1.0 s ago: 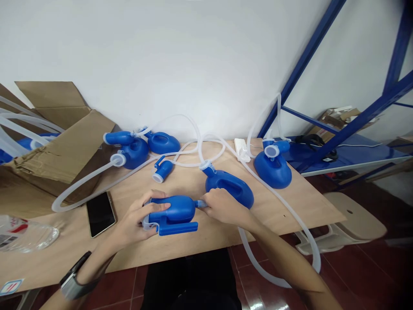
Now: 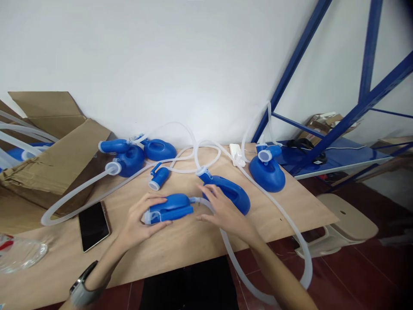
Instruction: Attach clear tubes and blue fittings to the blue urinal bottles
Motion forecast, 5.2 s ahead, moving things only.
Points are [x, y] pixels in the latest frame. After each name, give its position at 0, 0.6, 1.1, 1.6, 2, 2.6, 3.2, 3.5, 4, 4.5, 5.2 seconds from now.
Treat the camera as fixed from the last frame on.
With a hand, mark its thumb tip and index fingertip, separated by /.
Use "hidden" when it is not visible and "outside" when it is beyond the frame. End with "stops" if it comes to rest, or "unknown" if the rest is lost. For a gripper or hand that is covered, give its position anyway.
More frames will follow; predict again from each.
blue funnel fitting with handle: [169, 208] [167, 209] [169, 213] [169, 212] [168, 213] [168, 213] [169, 216] [168, 218] [176, 227] [175, 222] [116, 205]
clear corrugated tube: [305, 250] [339, 259] [320, 266] [318, 266] [317, 265] [318, 266] [318, 268] [310, 259] [315, 265] [312, 267] [255, 238]
left hand: [166, 217]/[164, 202] [166, 216]/[159, 208] [170, 220]/[162, 208] [169, 220]/[161, 207] [169, 220]/[162, 207] [168, 221]/[161, 207] [168, 224]/[164, 209] [164, 229]/[163, 212] [166, 234]/[174, 227] [167, 230]/[171, 217] [124, 212]/[100, 202]
right hand: [199, 212]/[199, 194] [201, 202]/[192, 201] [197, 206]/[192, 212] [199, 207]/[193, 219] [198, 205]/[193, 216] [199, 207]/[192, 210] [195, 209]/[193, 218] [193, 211]/[189, 221] [194, 215]/[196, 229] [192, 212]/[193, 228] [290, 238]/[286, 219]

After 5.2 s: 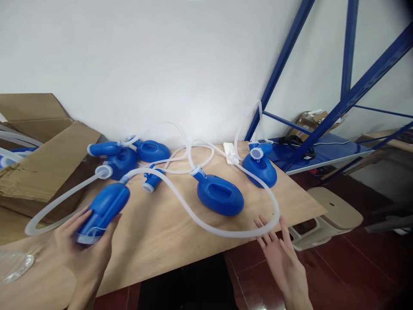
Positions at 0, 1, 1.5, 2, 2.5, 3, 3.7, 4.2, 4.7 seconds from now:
blue funnel fitting with handle: [105, 209] [224, 183] [222, 170] [209, 170] [192, 144] [187, 142] [191, 151] [191, 139] [199, 147]
blue urinal bottle: [220, 194] [230, 194] [230, 194] [215, 191] [195, 161] [189, 161] [198, 167] [196, 152] [198, 156]
clear corrugated tube: [248, 233] [244, 199] [245, 199] [232, 202] [203, 172] [202, 167] [210, 184] [203, 169] [207, 179]
left hand: [114, 215]/[87, 207] [210, 203]/[215, 208] [215, 192]/[224, 188] [166, 220]/[172, 210] [163, 222]/[165, 213] [162, 221]/[163, 212] [163, 221]/[164, 211] [163, 221]/[164, 211] [165, 218]/[167, 206]
right hand: [280, 231]/[277, 213] [233, 192]/[236, 180] [233, 196]/[236, 183] [221, 196]/[229, 183] [198, 164]/[209, 159] [199, 161]/[199, 161] [206, 186]/[213, 171] [206, 160]/[213, 153] [204, 164]/[213, 154]

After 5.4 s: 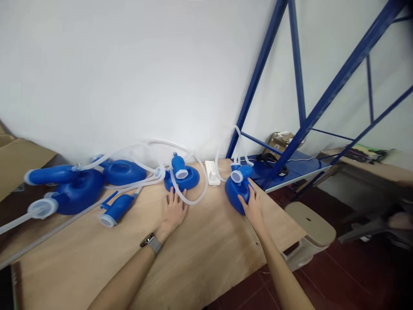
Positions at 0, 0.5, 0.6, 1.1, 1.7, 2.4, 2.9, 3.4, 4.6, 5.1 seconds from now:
blue urinal bottle: [181, 179] [175, 189] stops
clear corrugated tube: [194, 202] [149, 204] stops
blue urinal bottle: [239, 195] [232, 247] [219, 254] [166, 251] outside outside outside outside outside [131, 302]
blue funnel fitting with handle: [242, 173] [231, 214] [217, 215] [182, 203] [153, 218] [152, 217] [151, 215] [149, 218] [167, 218] [166, 218]
clear corrugated tube: [235, 128] [228, 154] [230, 143] [219, 152] [172, 162] [172, 162] [172, 162] [172, 162] [172, 162] [175, 171]
translucent round lid: [236, 177] [221, 222] [205, 222] [165, 206] [132, 224] [118, 229] [95, 254] [73, 251] stops
white plastic ring: hidden hidden hidden hidden hidden [125, 227] [123, 225] [117, 232] [73, 248] [64, 256]
left hand: [186, 202]/[185, 189] [187, 192]/[188, 189] [184, 197]/[187, 194] [151, 211]/[155, 196] [141, 226]/[142, 208] [111, 217]/[127, 210] [112, 245]/[100, 234] [134, 233]/[133, 234] [77, 241]/[75, 240] [168, 271]/[147, 231]
right hand: [241, 194]/[249, 184] [229, 249]/[238, 227] [215, 254]/[222, 230] [169, 253]/[170, 229] [147, 225]/[154, 203] [140, 225]/[151, 206] [142, 223]/[150, 204] [145, 226]/[148, 207] [178, 217]/[179, 197] [180, 201]/[179, 204]

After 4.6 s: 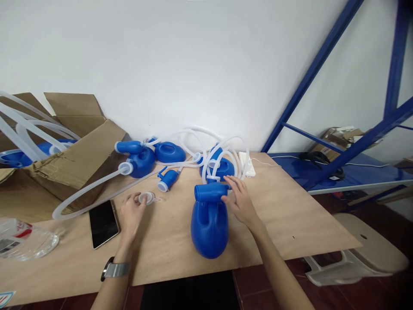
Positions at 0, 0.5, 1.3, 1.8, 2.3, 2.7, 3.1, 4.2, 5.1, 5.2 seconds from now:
blue urinal bottle: [210, 227] [215, 228] [238, 230] stops
blue funnel fitting with handle: [210, 193] [210, 193] [204, 199] [203, 201] [202, 201] [200, 200] [198, 201] [205, 205] [195, 206] [194, 205]
clear corrugated tube: [244, 143] [242, 147] [258, 141] [256, 141] [269, 144] [258, 145] [258, 146] [253, 155] [256, 158] [255, 158]
left hand: [145, 195]/[142, 195] [211, 232]/[193, 199] [209, 206]/[188, 192] [205, 203]/[188, 193] [207, 205]/[188, 191] [203, 201]/[184, 194] [204, 202]/[185, 197] [209, 207]/[191, 208] [195, 202]/[181, 198] [192, 201]/[180, 198]
right hand: [223, 193]/[223, 177] [225, 180]/[222, 183] [222, 183]/[219, 179] [222, 183]/[218, 184] [221, 185]/[215, 185] [224, 184]/[214, 183] [226, 190]/[217, 185] [233, 189]/[226, 185] [213, 205]/[210, 195] [211, 203]/[211, 198]

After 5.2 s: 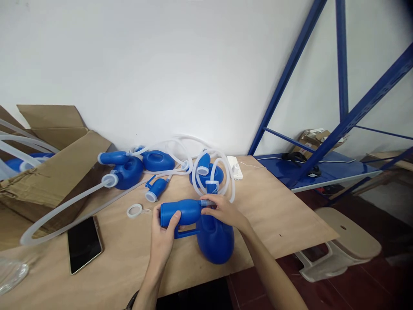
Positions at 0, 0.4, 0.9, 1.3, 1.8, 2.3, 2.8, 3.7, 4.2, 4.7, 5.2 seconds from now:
blue urinal bottle: [216, 236] [216, 236] [216, 236] [216, 236] [215, 229] [223, 234] [227, 238] [229, 227] [224, 221] [222, 220] [219, 220]
blue funnel fitting with handle: [181, 214] [177, 213] [177, 212] [161, 212] [164, 209] [165, 205] [162, 208] stops
clear corrugated tube: [227, 164] [228, 164] [231, 165] [237, 167] [239, 168] [236, 168] [230, 171] [228, 168] stops
white plastic ring: hidden hidden hidden hidden hidden hidden hidden [200, 200] [196, 203] [195, 205] [192, 206]
left hand: [178, 209]/[167, 207] [173, 207]/[165, 206] [174, 205]/[165, 204] [163, 210]/[149, 208] [166, 208]/[157, 202] [177, 205]/[174, 195] [207, 195]/[205, 191] [185, 182]/[189, 176] [203, 204]/[192, 214] [199, 203]/[188, 217] [197, 204]/[183, 215]
right hand: [198, 210]/[198, 204] [193, 217]/[199, 205] [191, 213]/[209, 210] [205, 201]/[216, 199] [212, 191]/[216, 192] [212, 196]/[214, 200] [210, 206]/[211, 203] [207, 215]/[201, 200] [197, 220]/[196, 203] [199, 223]/[193, 203] [198, 224]/[190, 202]

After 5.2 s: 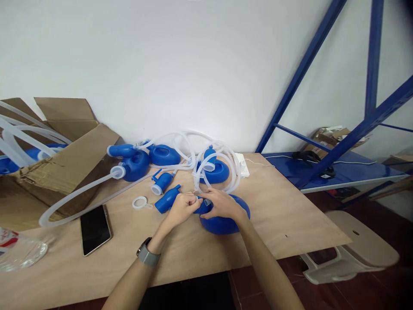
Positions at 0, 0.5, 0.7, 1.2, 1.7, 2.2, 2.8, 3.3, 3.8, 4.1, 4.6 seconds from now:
blue urinal bottle: [224, 215] [225, 214] [227, 212] [230, 206] stops
blue funnel fitting with handle: [167, 200] [167, 200] [171, 199] [166, 200] [169, 200] [174, 200] [175, 200] [176, 203] [177, 203] [179, 204] [181, 203]
white plastic ring: [139, 202] [139, 202] [139, 202] [139, 202] [142, 200] [150, 204] [153, 202] [164, 205] [165, 205] [168, 204] [170, 203]
white plastic ring: [197, 201] [182, 200] [166, 207] [133, 221] hidden hidden [141, 221] stops
left hand: [202, 198]/[188, 209] [184, 190]/[181, 206] [173, 198]/[165, 214] [142, 215]/[139, 221] [143, 210]/[144, 204] [152, 204]/[148, 208] [151, 192]/[152, 199] [163, 189]/[168, 193] [166, 191]/[172, 191] [167, 191]/[173, 193] [170, 190]/[174, 188]
right hand: [202, 218]/[195, 197] [203, 218]/[197, 201] [206, 215]/[201, 196] [189, 211]/[183, 205] [167, 214]/[170, 191] [171, 206]/[175, 192] [172, 205]/[177, 192] [171, 210]/[175, 196] [172, 207]/[176, 196] [172, 209]/[176, 196] [174, 206]/[176, 196]

